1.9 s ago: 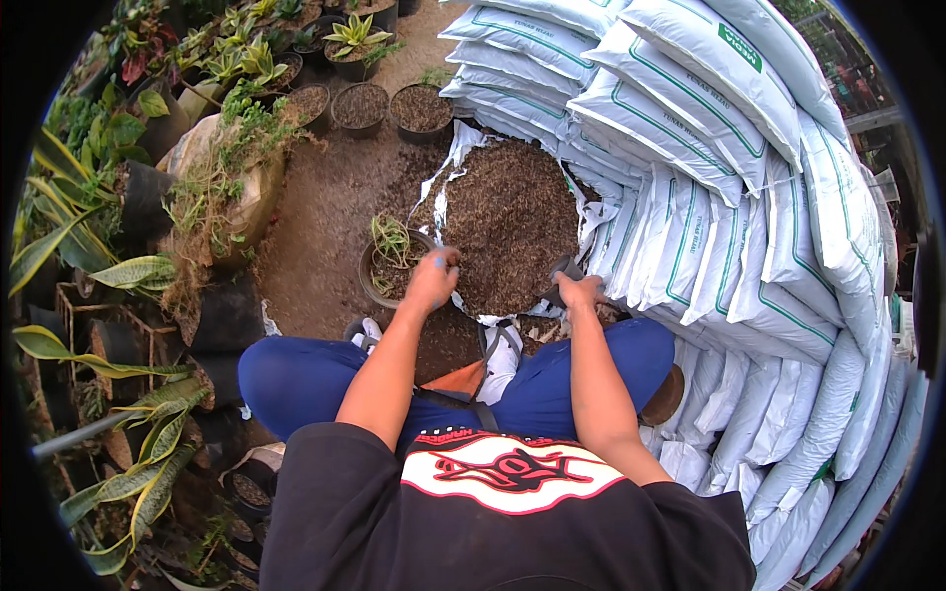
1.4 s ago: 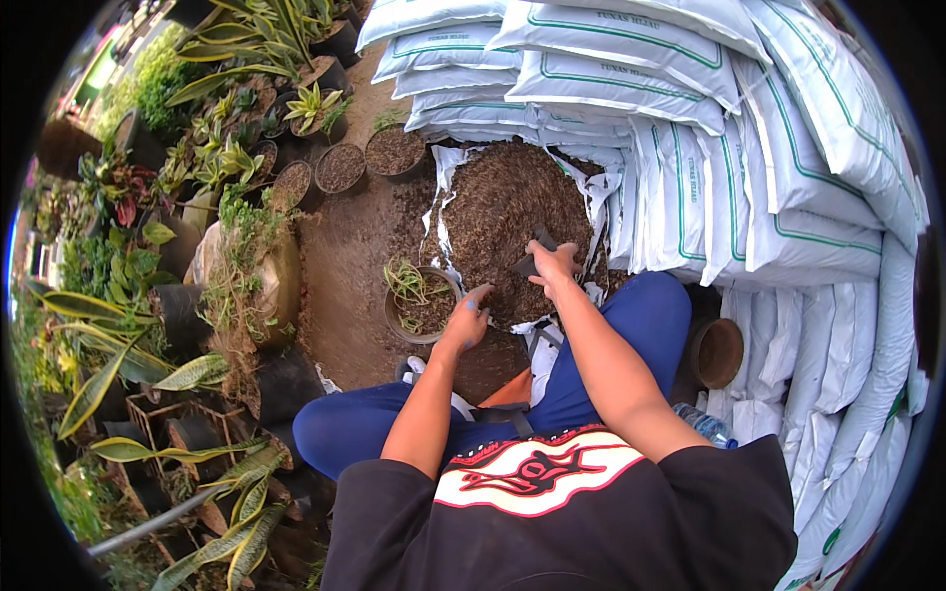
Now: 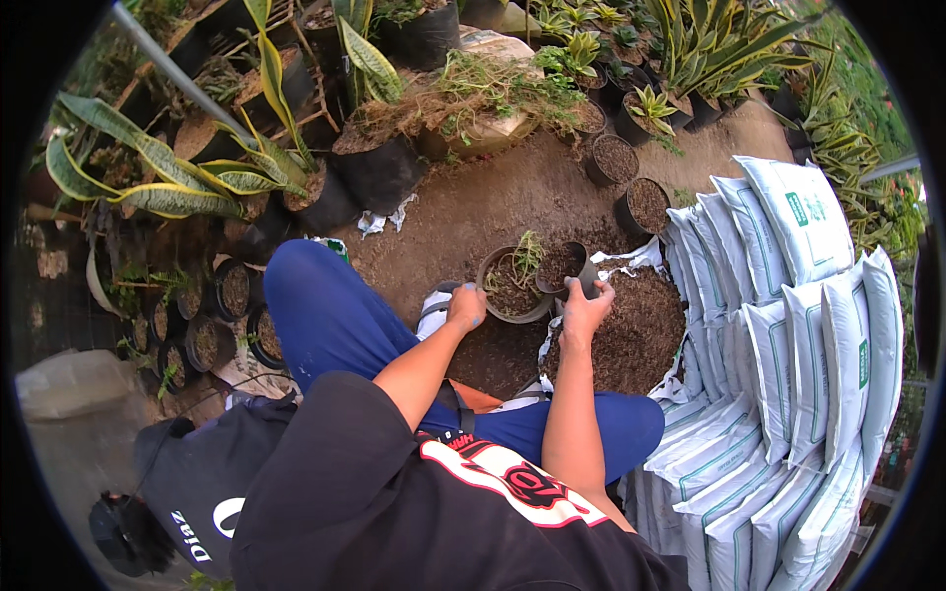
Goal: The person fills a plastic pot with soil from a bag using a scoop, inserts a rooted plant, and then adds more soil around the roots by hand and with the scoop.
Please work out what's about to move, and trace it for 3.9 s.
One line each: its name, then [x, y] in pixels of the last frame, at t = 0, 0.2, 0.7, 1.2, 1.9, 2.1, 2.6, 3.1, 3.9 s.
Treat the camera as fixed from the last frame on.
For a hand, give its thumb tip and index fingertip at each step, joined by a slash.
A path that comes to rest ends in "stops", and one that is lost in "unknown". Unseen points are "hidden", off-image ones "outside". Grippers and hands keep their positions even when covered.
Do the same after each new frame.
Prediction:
rooted plant with thin green stems: [522, 263] [510, 267] [517, 257] [520, 258] [512, 291] [517, 310] [498, 274] [517, 282] [512, 291]
left hand: [482, 290]/[476, 296] [466, 284]/[462, 278] [485, 293]/[480, 268] [514, 295]/[501, 248] [502, 311]/[509, 289] [502, 321]/[513, 299] [473, 289]/[472, 253] [490, 289]/[484, 279] [481, 288]/[485, 291]
right hand: [568, 281]/[597, 282] [543, 289]/[573, 277] [540, 300]/[566, 286] [542, 302]/[566, 289] [546, 302]/[568, 291] [546, 300]/[567, 287] [546, 301]/[569, 289] stops

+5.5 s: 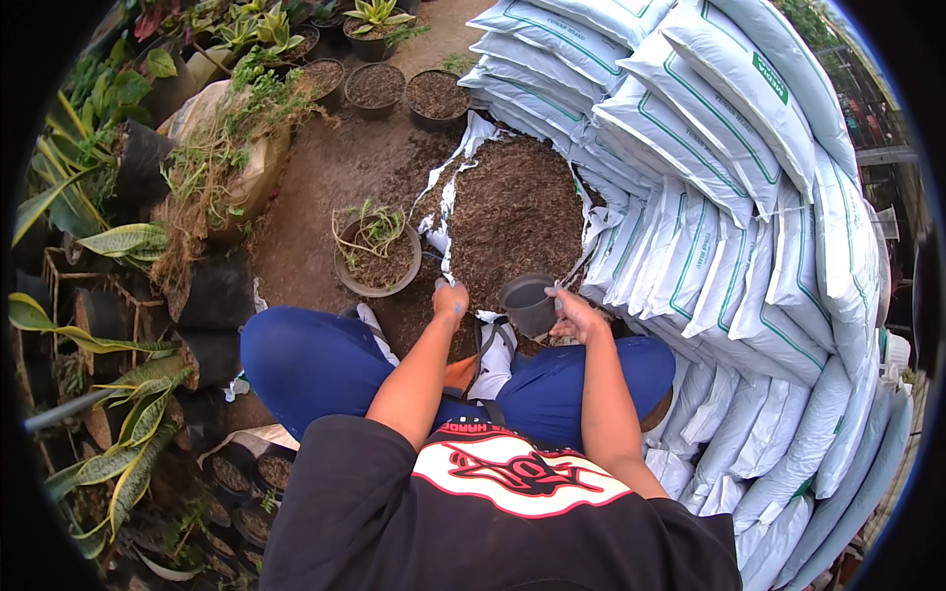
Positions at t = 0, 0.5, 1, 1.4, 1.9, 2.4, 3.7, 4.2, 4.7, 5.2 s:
small dark plastic scoop pot: [531, 304] [498, 327] [491, 287] [502, 262] [536, 236] [469, 243] [418, 230] [406, 226] [399, 228] [408, 227]
left hand: [457, 283]/[448, 281] [455, 289]/[464, 289] [458, 270]/[463, 262] [454, 269]/[459, 261] [468, 224]/[470, 213] [361, 242]/[356, 222] [334, 257]/[350, 239] [335, 252]/[356, 232] stops
right hand: [548, 289]/[551, 298] [511, 299]/[509, 315] [519, 265]/[511, 287] [532, 248]/[524, 261] [541, 254]/[540, 251] [484, 263]/[503, 250] [427, 255]/[449, 236] [409, 259]/[428, 238] [395, 261]/[414, 242] [415, 259]/[428, 240]

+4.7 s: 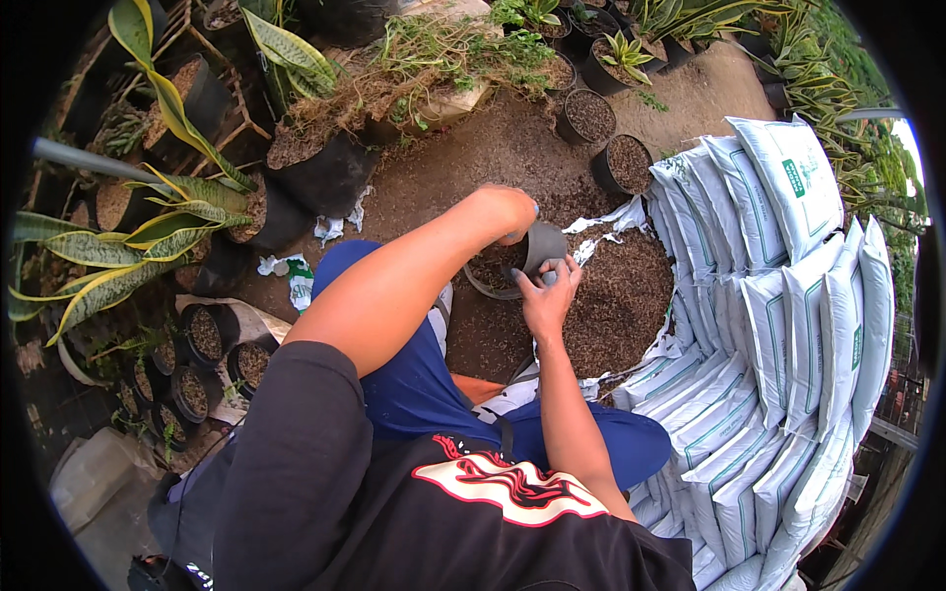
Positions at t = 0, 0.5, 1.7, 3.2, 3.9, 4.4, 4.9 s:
small dark plastic scoop pot: [541, 250] [549, 256] [555, 249] [606, 246] [596, 238] [619, 244] [682, 326]
grey plastic pot with soil: [500, 263] [500, 263] [500, 263] [518, 249] [518, 220] stops
rooted plant with thin green stems: hidden hidden hidden [523, 226] [522, 194] stops
left hand: [486, 231]/[509, 225] [488, 231]/[506, 225] [490, 236]/[501, 231] [490, 273]/[494, 271] [493, 248]/[497, 246] [504, 272]/[506, 273] [568, 285]/[569, 264]
right hand: [518, 273]/[544, 270] [534, 284]/[557, 278] [532, 280]/[555, 274] [596, 268]/[616, 274] [604, 262]/[615, 262] [630, 266]/[630, 267] [669, 326]/[676, 342]

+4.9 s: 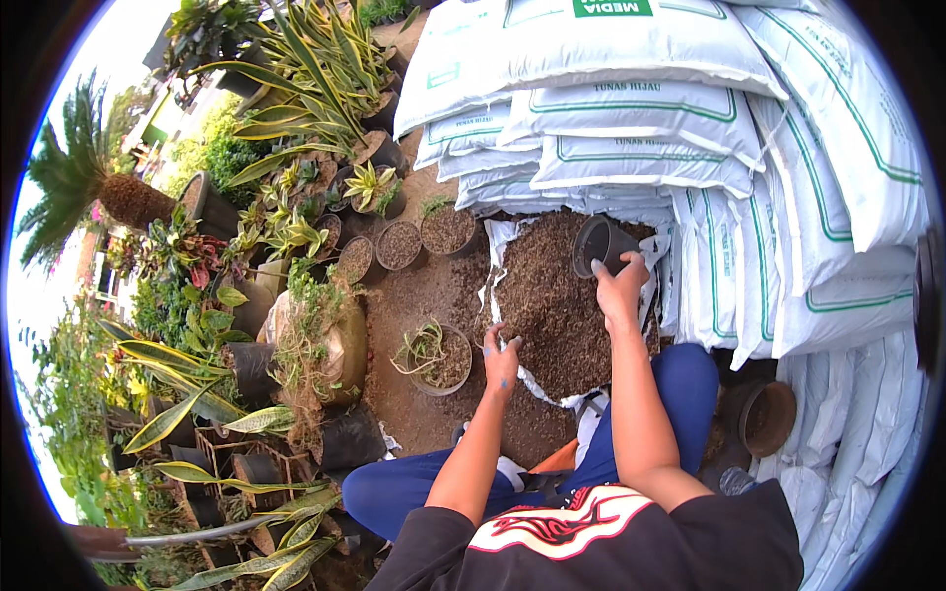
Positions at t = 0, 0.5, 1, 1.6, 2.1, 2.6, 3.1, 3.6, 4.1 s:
small dark plastic scoop pot: [605, 247] [601, 250] [610, 245] [617, 250] [620, 263] [600, 284] [597, 282] [544, 307] [451, 334]
left hand: [518, 340]/[505, 327] [531, 301]/[509, 289] [557, 236]/[539, 215] [584, 248]/[579, 230] [578, 272]/[573, 260] [554, 290]/[536, 279] [536, 302]/[535, 288] [423, 362]/[423, 353] [436, 392]/[444, 395]
right hand: [594, 266]/[622, 258] [596, 267]/[631, 258] [600, 261]/[633, 254] [604, 264]/[633, 252] [605, 283]/[635, 258] [581, 309]/[610, 278] [603, 295]/[624, 283] [558, 314]/[572, 294] [459, 335]/[478, 312]

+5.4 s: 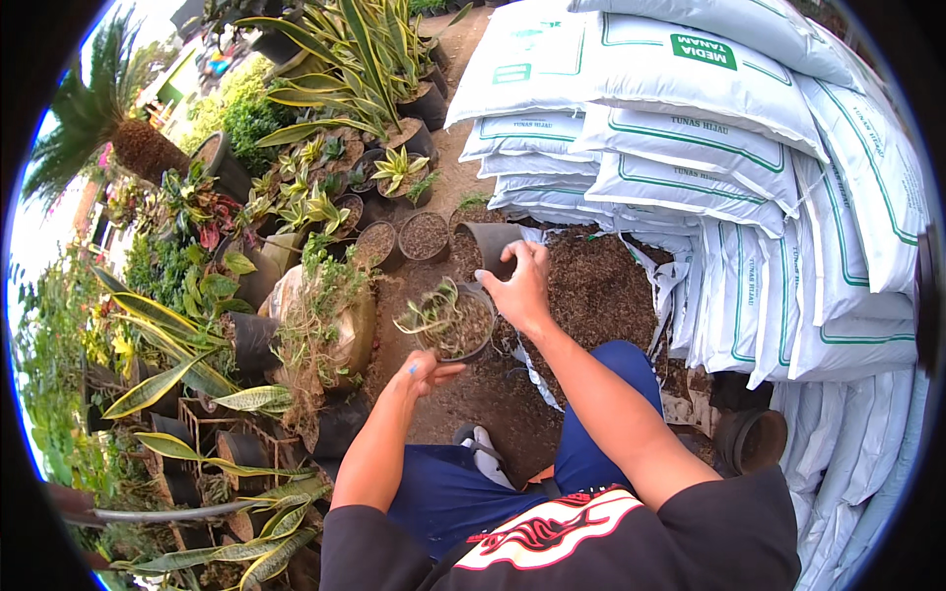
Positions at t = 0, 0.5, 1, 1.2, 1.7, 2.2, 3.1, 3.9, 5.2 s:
small dark plastic scoop pot: [489, 251] [476, 241] [488, 233] [489, 228] [478, 239] [462, 246] [497, 217] [475, 232] [479, 231]
grey plastic pot with soil: [455, 322] [472, 296] [469, 278] [467, 282] [471, 277] [478, 283] [468, 272] stops
rooted plant with thin green stems: [433, 312] [433, 290] [442, 277] [438, 273] [439, 268] [434, 279] [437, 264] [440, 273] [433, 266]
left hand: [439, 353]/[451, 351] [452, 331]/[461, 328] [459, 319]/[464, 315] [455, 318]/[462, 318] [457, 311]/[461, 309] [466, 314]/[473, 313] [457, 312]/[461, 309] stops
right hand: [484, 274]/[509, 260] [489, 270]/[509, 256] [497, 264]/[517, 252] [497, 264]/[517, 251] [490, 272]/[511, 256] [476, 282]/[493, 268] [499, 258]/[518, 245] [487, 277]/[503, 265] [495, 274]/[505, 260]

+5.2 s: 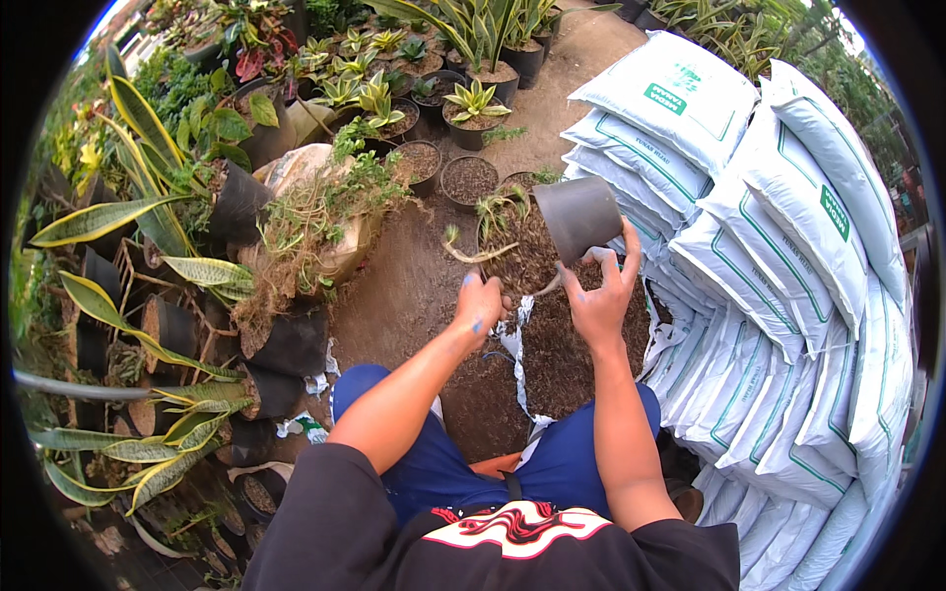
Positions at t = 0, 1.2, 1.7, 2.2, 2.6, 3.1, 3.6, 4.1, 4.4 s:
small dark plastic scoop pot: [576, 217] [588, 211] [569, 218] [531, 225] [547, 213] [538, 229] [540, 226] [528, 228] [530, 229]
grey plastic pot with soil: [523, 251] [521, 245] [476, 257] [423, 245] [445, 250] [434, 257] [449, 238] [406, 227] [401, 217]
rooted plant with thin green stems: [495, 220] [507, 217] [454, 237] [399, 242] [421, 265] [428, 278] [455, 256] [423, 238] [415, 231]
left hand: [492, 279]/[495, 277] [480, 273]/[481, 270] [440, 281]/[452, 288] [417, 280]/[428, 276] [474, 275]/[480, 292] [406, 256]/[401, 265] [438, 265]/[448, 261] [401, 257]/[409, 252] [391, 241]/[405, 244]
right hand: [567, 266]/[588, 260] [575, 257]/[601, 247] [559, 248]/[586, 243] [526, 255]/[551, 245] [540, 241]/[563, 235] [535, 255]/[558, 246] [535, 250]/[558, 242] [524, 254]/[546, 245] [526, 254]/[547, 245]

